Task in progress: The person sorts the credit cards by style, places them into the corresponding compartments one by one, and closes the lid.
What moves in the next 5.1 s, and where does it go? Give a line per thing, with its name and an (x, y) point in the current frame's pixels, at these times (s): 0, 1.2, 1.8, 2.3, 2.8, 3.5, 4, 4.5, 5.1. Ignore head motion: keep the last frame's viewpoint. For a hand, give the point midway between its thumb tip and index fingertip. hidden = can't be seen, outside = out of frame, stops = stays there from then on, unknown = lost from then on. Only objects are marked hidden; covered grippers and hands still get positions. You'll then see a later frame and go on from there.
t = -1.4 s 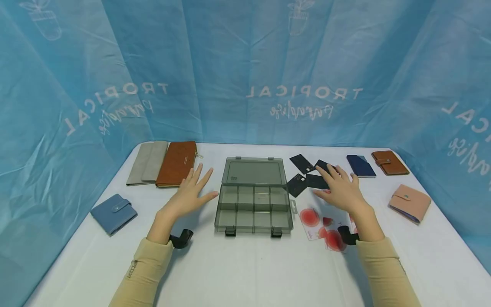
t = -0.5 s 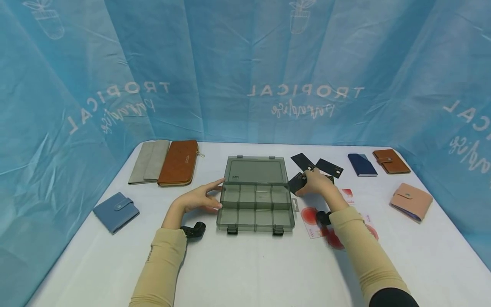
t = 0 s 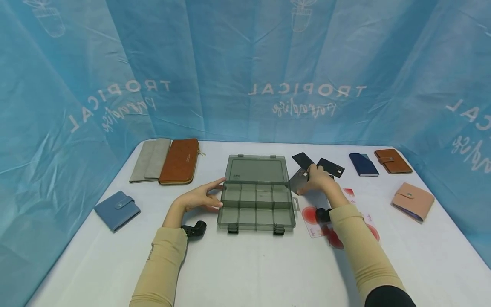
black credit card: (298, 180) (269, 171) (249, 185) (241, 196) stops
right hand: (297, 182) (269, 167) (250, 180) (241, 186) (238, 188) (275, 161) (293, 167) (297, 166) (299, 155)

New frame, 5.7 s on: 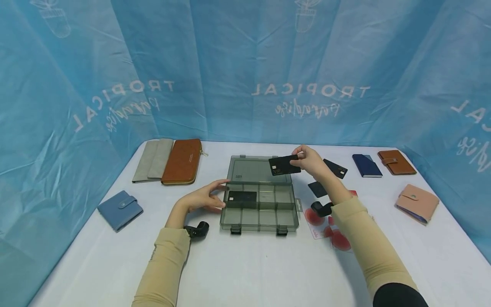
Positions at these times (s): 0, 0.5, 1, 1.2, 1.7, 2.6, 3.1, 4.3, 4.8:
black credit card: (285, 165) (275, 184) (273, 195) (273, 196) (272, 199) stops
black credit card: (318, 188) (318, 188) (318, 188) (318, 188) (318, 188) (319, 184) (317, 177) (256, 181) (242, 193)
right hand: (286, 158) (274, 178) (270, 189) (270, 190) (271, 189) (310, 184) (303, 176) (258, 174) (247, 188)

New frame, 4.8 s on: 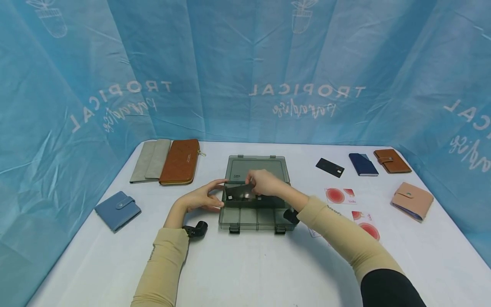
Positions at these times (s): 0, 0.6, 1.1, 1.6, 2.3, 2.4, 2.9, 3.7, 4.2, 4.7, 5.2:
black credit card: (330, 167) (330, 167) (330, 167) (325, 166) (323, 174) (321, 175) (314, 176) (292, 168) (273, 189) (270, 196) (270, 197)
right hand: (245, 188) (242, 190) (267, 163) (315, 164) (312, 168) (309, 169) (302, 167) (296, 160) (274, 180) (270, 191) (270, 192)

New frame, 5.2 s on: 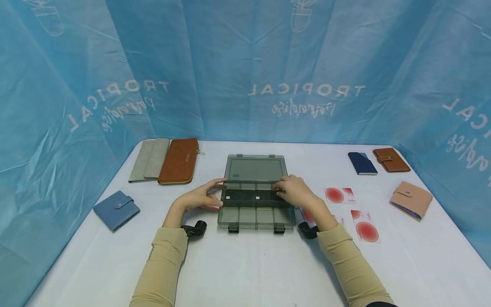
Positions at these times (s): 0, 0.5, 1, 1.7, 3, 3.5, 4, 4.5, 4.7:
red and white card: (339, 195) (339, 195) (335, 195) (327, 186) (246, 213) (238, 215) stops
right hand: (269, 191) (298, 184) (324, 196) (316, 185) (248, 204) (243, 212) (248, 205) (296, 196) (303, 206)

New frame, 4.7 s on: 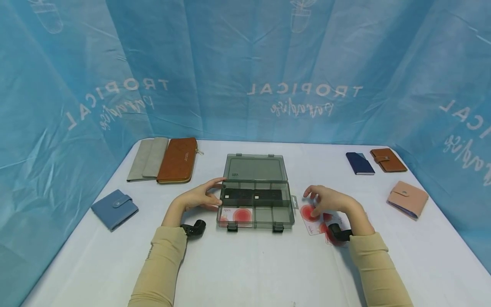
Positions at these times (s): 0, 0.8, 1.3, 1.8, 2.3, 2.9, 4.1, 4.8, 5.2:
red and white card: (311, 219) (312, 188) (303, 176) (277, 203) (273, 214) stops
red and white card: (332, 229) (332, 229) (332, 229) (332, 229) (332, 229) (332, 229) (334, 226) (318, 199) (305, 184)
right hand: (301, 205) (311, 181) (297, 171) (274, 195) (270, 209) (272, 209) (322, 222) (313, 190) (299, 172)

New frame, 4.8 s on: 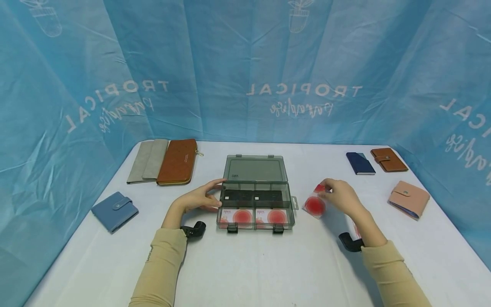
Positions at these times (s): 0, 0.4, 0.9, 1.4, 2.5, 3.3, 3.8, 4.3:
red and white card: (318, 200) (304, 185) (278, 199) (253, 200) (237, 216) stops
red and white card: (355, 228) (355, 228) (355, 228) (355, 228) (355, 228) (355, 228) (355, 228) (355, 217)
right hand: (313, 191) (299, 172) (269, 181) (242, 187) (233, 209) (241, 211) (307, 205) (343, 221)

